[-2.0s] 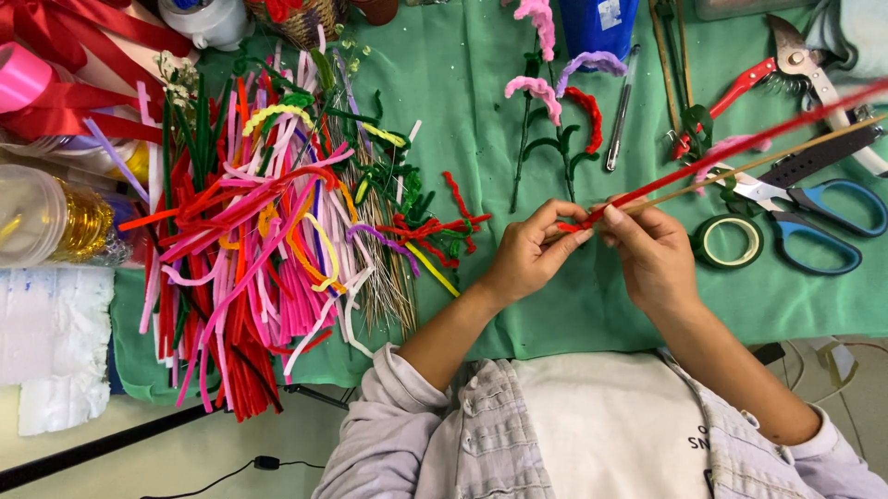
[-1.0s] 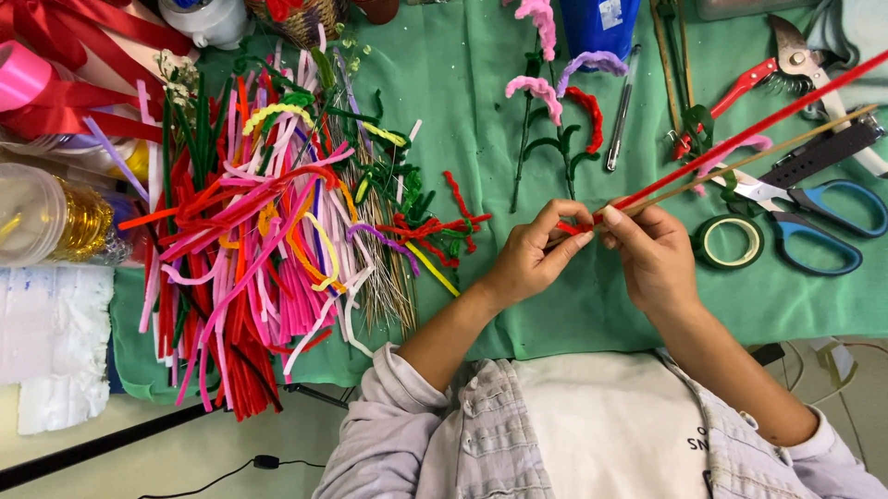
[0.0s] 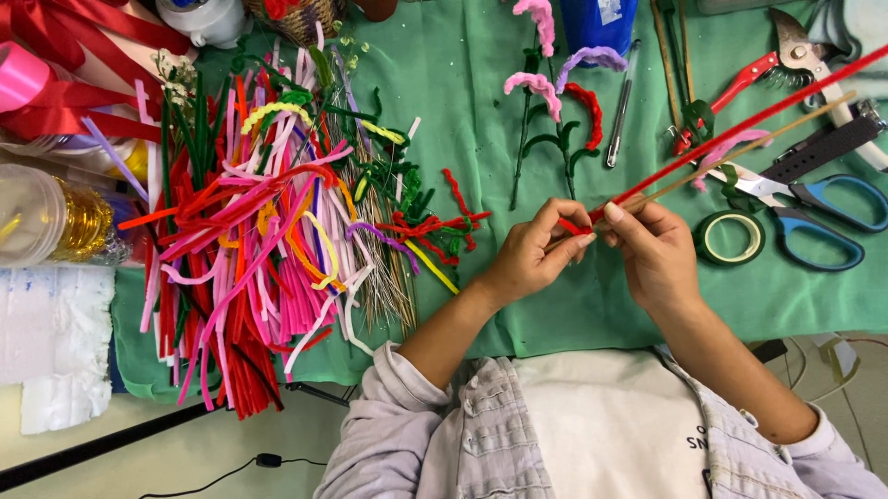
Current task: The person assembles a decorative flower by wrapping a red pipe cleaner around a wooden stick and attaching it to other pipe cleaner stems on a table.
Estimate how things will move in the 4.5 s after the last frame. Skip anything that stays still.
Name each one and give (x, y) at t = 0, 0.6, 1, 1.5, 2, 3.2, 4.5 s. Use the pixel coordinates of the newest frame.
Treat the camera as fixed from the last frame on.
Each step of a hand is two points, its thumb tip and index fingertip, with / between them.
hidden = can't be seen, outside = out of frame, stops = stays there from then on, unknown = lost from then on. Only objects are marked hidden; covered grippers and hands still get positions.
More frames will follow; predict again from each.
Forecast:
red pipe cleaner: (721, 140) (718, 164) (703, 240) (688, 234) (662, 194) (668, 221) (625, 167)
thin wooden stick: (716, 162) (718, 167) (711, 149) (731, 142) (731, 249) (716, 134) (713, 174)
left hand: (588, 236)/(590, 220) (580, 227)/(589, 214) (576, 222)/(583, 210) (566, 214)/(577, 209) (583, 249)/(596, 242) (560, 213)/(576, 207) (582, 231)/(598, 211)
right hand: (608, 209)/(608, 216) (617, 212)/(609, 202) (594, 222)/(599, 213) (602, 230)/(598, 217) (611, 236)/(612, 231) (620, 223)/(609, 215) (596, 220)/(599, 197)

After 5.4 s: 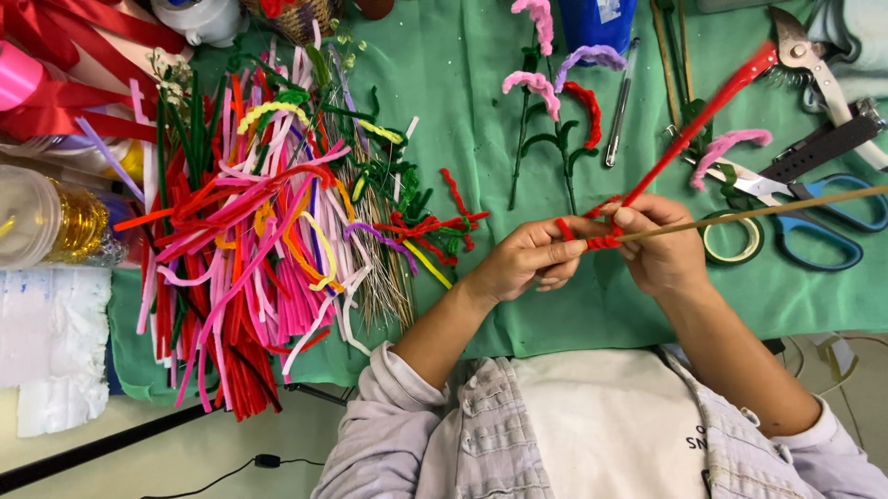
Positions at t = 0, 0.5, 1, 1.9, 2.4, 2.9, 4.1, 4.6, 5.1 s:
red pipe cleaner: (659, 166) (634, 153) (674, 213) (585, 177) (631, 188) (631, 213) (635, 203) (628, 236) (604, 206)
thin wooden stick: (733, 216) (719, 157) (702, 120) (709, 127) (701, 169) (711, 188) (709, 140) (742, 231) (691, 162)
left hand: (580, 245)/(605, 232) (577, 230)/(598, 205) (563, 211)/(584, 190) (561, 220)/(581, 196) (564, 233)/(597, 211) (570, 238)/(598, 224) (556, 219)/(577, 203) (571, 245)/(589, 233) (560, 230)/(586, 208)
right hand: (616, 211)/(613, 210) (640, 207)/(634, 186) (620, 210)/(619, 202) (650, 200)/(642, 203) (616, 206)/(614, 205) (643, 201)/(629, 209) (644, 204)/(632, 201) (633, 222)/(621, 219) (619, 201)/(619, 167)

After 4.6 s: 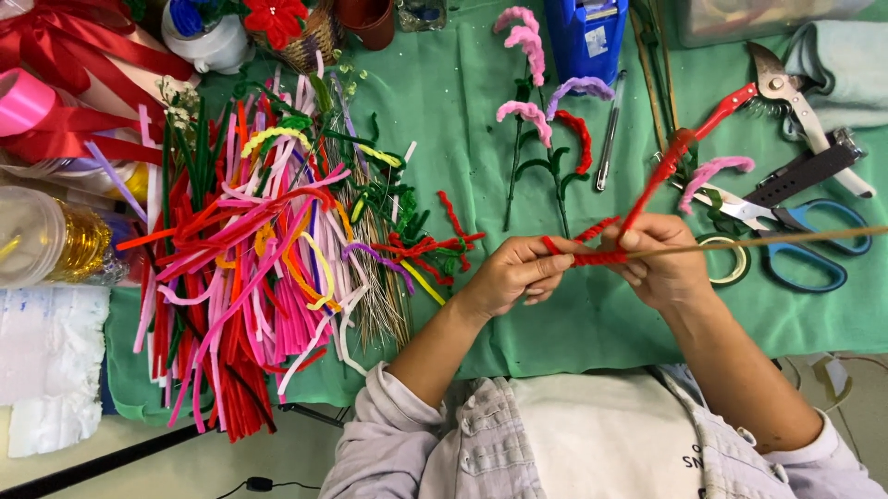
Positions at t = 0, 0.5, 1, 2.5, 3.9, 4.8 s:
red pipe cleaner: (620, 249) (597, 221) (609, 217) (593, 227) (603, 238) (588, 205)
thin wooden stick: (728, 244) (678, 178) (700, 179) (676, 173) (714, 197) (674, 153)
left hand: (566, 259)/(583, 246) (555, 244)/(580, 223) (549, 236)/(570, 222) (547, 246)/(591, 240) (552, 248)/(570, 265) (548, 232)/(553, 224)
right hand: (625, 236)/(614, 233) (611, 216)/(610, 184) (636, 212)/(629, 207) (594, 207)/(588, 205) (639, 228)/(634, 234) (657, 207)/(659, 174)

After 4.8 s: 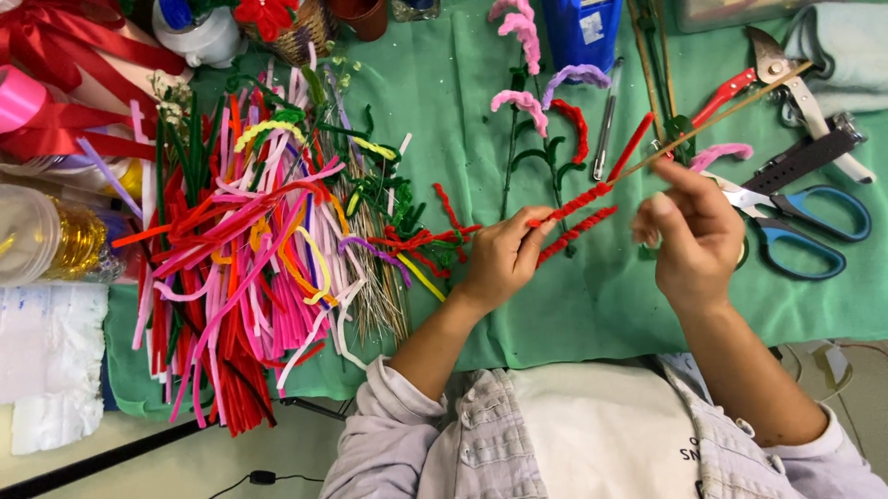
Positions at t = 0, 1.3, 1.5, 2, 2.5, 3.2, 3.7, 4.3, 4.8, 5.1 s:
red pipe cleaner: (588, 197) (606, 234) (588, 203) (583, 203) (610, 248) (596, 212) (596, 220) stops
thin wooden stick: (676, 143) (702, 202) (685, 146) (689, 140) (726, 204) (700, 153) (706, 174) (700, 175) (703, 187) (695, 182)
left hand: (548, 225)/(553, 217) (565, 240)/(574, 249) (546, 231)/(553, 230) (545, 228)/(556, 233) (563, 263)/(568, 285) (553, 234)/(560, 230) (558, 238)/(566, 238) (554, 231)/(565, 239) (558, 236)/(564, 239) (551, 238)/(558, 233)
right hand: (659, 199)/(660, 164) (681, 194)/(622, 196) (719, 184)/(684, 189) (652, 201)/(645, 190) (671, 207)/(649, 210) (647, 195)/(645, 179) (682, 179)/(643, 196) (641, 195)/(637, 198) (646, 190)/(639, 207) (634, 206)/(644, 210)

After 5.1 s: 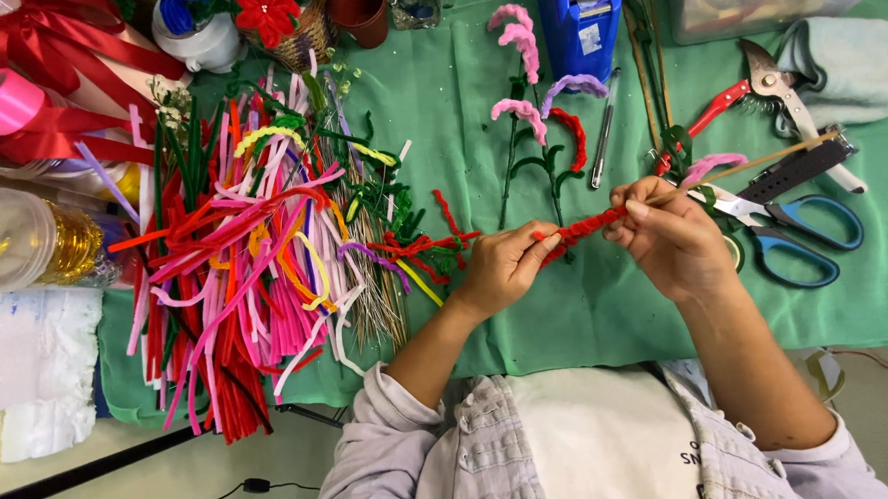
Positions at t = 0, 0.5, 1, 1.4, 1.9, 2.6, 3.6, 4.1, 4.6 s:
red pipe cleaner: (590, 225) (592, 214) (593, 214) (592, 213) (612, 252) (622, 227) (615, 207) (618, 214) (612, 225)
thin wooden stick: (694, 186) (685, 171) (682, 169) (695, 154) (724, 209) (712, 197) (699, 186) (667, 187) (657, 189)
left hand: (552, 239)/(558, 235) (550, 236)/(554, 229) (550, 236)/(556, 230) (550, 241)/(558, 240) (567, 267)/(578, 288) (556, 239)/(593, 229) (540, 229)/(536, 183) (567, 259)/(569, 222) (570, 265)/(582, 253)
right hand: (634, 209)/(643, 213) (678, 196)/(696, 196) (617, 209)/(646, 214) (640, 204)/(641, 192) (672, 236)/(650, 233) (688, 212)/(677, 202) (679, 195)/(672, 188) (669, 187)/(664, 196) (653, 197)/(650, 205)

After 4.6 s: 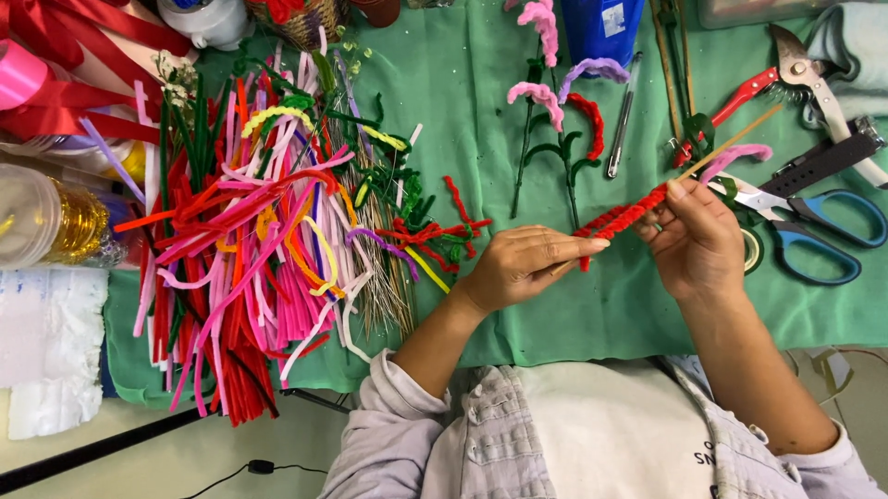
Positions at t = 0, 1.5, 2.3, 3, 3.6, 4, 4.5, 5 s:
red pipe cleaner: (627, 216) (601, 233) (589, 205) (589, 213) (590, 205) (592, 211) (602, 205) (605, 204)
thin wooden stick: (676, 180) (703, 232) (667, 202) (670, 212) (660, 201) (678, 208) (683, 194) (673, 190)
left hand: (581, 257)/(596, 245) (546, 221)/(552, 211) (536, 213)/(542, 207) (546, 222)/(542, 203) (532, 210)/(536, 206) (531, 211)/(533, 214) (535, 217)/(540, 207) (548, 231)/(548, 205)
right hand: (670, 189)/(667, 197) (659, 233)/(663, 227) (665, 209)/(658, 192) (648, 206)/(648, 209) (650, 206)/(648, 185) (644, 218)/(655, 193) (677, 203)/(673, 190) (679, 191)/(676, 186)

